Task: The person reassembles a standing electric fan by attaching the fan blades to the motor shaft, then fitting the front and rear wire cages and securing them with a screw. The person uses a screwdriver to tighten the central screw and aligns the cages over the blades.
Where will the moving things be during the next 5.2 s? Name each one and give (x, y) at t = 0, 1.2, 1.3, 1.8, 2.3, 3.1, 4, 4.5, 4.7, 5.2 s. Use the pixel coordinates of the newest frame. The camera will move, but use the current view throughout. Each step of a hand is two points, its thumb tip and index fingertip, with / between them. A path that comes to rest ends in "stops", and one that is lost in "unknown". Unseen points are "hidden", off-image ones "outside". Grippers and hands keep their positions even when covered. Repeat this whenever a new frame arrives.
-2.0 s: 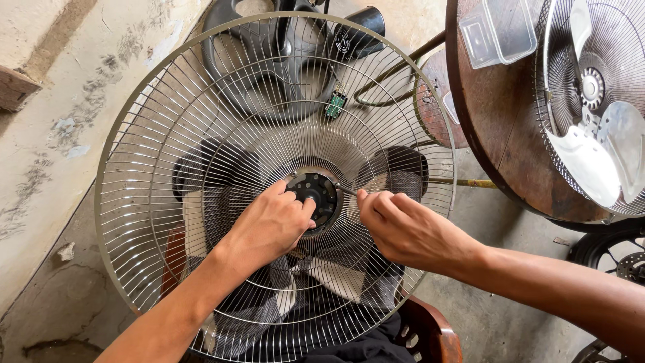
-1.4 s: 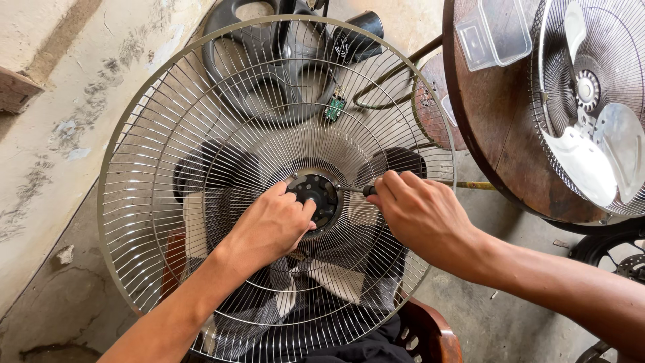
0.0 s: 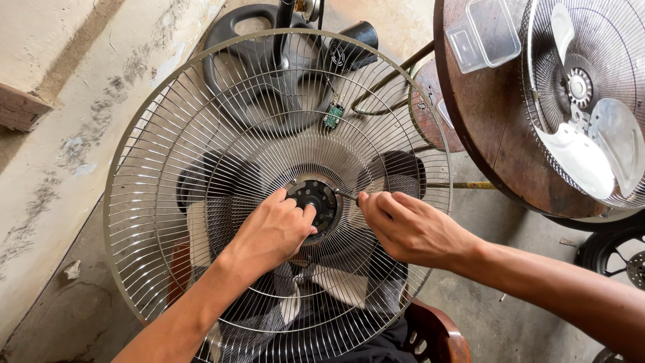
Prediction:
right hand: (385, 213)/(363, 193) (380, 210)/(370, 188) (381, 209)/(367, 186) (382, 211)/(367, 186) (382, 217)/(363, 191) (370, 217)/(365, 188) (378, 214)/(375, 194) (369, 207)/(362, 204) (379, 202)/(362, 186) (381, 210)/(371, 200)

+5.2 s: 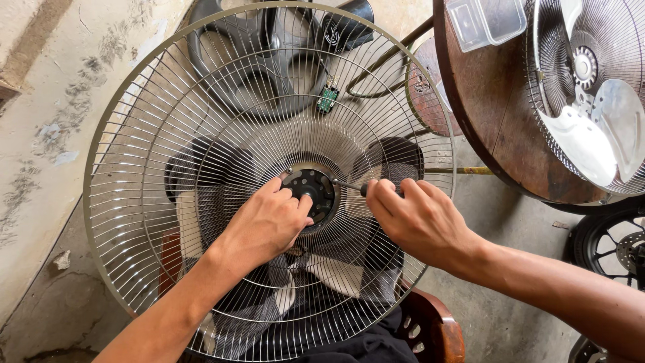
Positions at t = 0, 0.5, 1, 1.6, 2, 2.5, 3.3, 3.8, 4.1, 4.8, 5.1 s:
round wire fan cage with black hub: (307, 196) (307, 197) (307, 196) (306, 196) (304, 195) (306, 194) (302, 198) (297, 202) (294, 197) (285, 197) (285, 197)
black-handled screwdriver: (367, 190) (368, 189) (368, 193) (368, 194) (367, 194) (376, 190) (352, 197) (426, 172) (541, 110) (526, 47) (527, 51)
small clear plastic container: (489, 17) (489, 17) (489, 17) (489, 17) (489, 17) (489, 17) (489, 17) (489, 17) (489, 17) (504, 35) (497, 52)
left hand: (314, 221)/(296, 211) (314, 221)/(296, 212) (313, 221)/(296, 210) (313, 222)/(296, 210) (313, 221)/(297, 210) (314, 220)/(295, 211) (311, 222)/(299, 212) (315, 219)/(300, 213) (317, 214)/(300, 209) (490, 81)/(508, 50) (484, 79)/(489, 63)
right hand: (388, 200)/(377, 189) (374, 201)/(384, 187) (368, 208)/(385, 189) (377, 208)/(378, 182) (387, 210)/(373, 187) (397, 199)/(386, 176) (353, 199)/(341, 181) (405, 178)/(407, 160) (513, 118)/(510, 114) (513, 60)/(507, 68) (516, 62)/(510, 69)

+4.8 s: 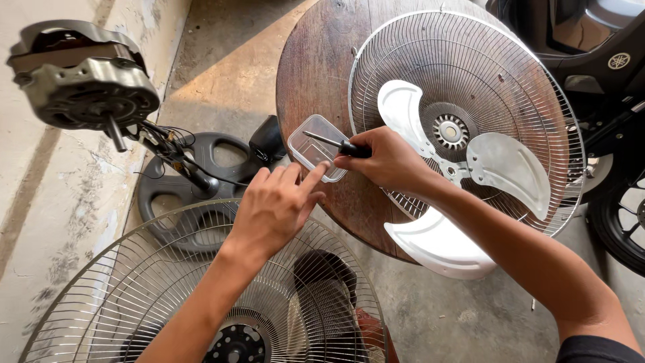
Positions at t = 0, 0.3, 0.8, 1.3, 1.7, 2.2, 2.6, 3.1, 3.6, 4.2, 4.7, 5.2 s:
round wire fan cage with black hub: (235, 348) (235, 348) (235, 348) (235, 348) (251, 343) (260, 328) (263, 325) (260, 326) (249, 335) (255, 333) (260, 329) (256, 333)
black-handled screwdriver: (343, 146) (348, 146) (353, 152) (335, 276) outside outside outside outside outside outside outside outside
small clear plastic container: (319, 147) (328, 155) (332, 162) (308, 162) stops
left hand: (322, 195)/(323, 164) (324, 189)/(322, 172) (319, 204)/(319, 180) (218, 327)/(213, 306) outside outside/(157, 358) outside/(164, 348) outside/(159, 352) outside outside outside outside
right hand: (336, 163)/(342, 165) (342, 162)/(346, 163) (350, 165)/(355, 163) (341, 299)/(333, 266) outside outside/(222, 353) outside/(221, 356) outside outside outside outside outside

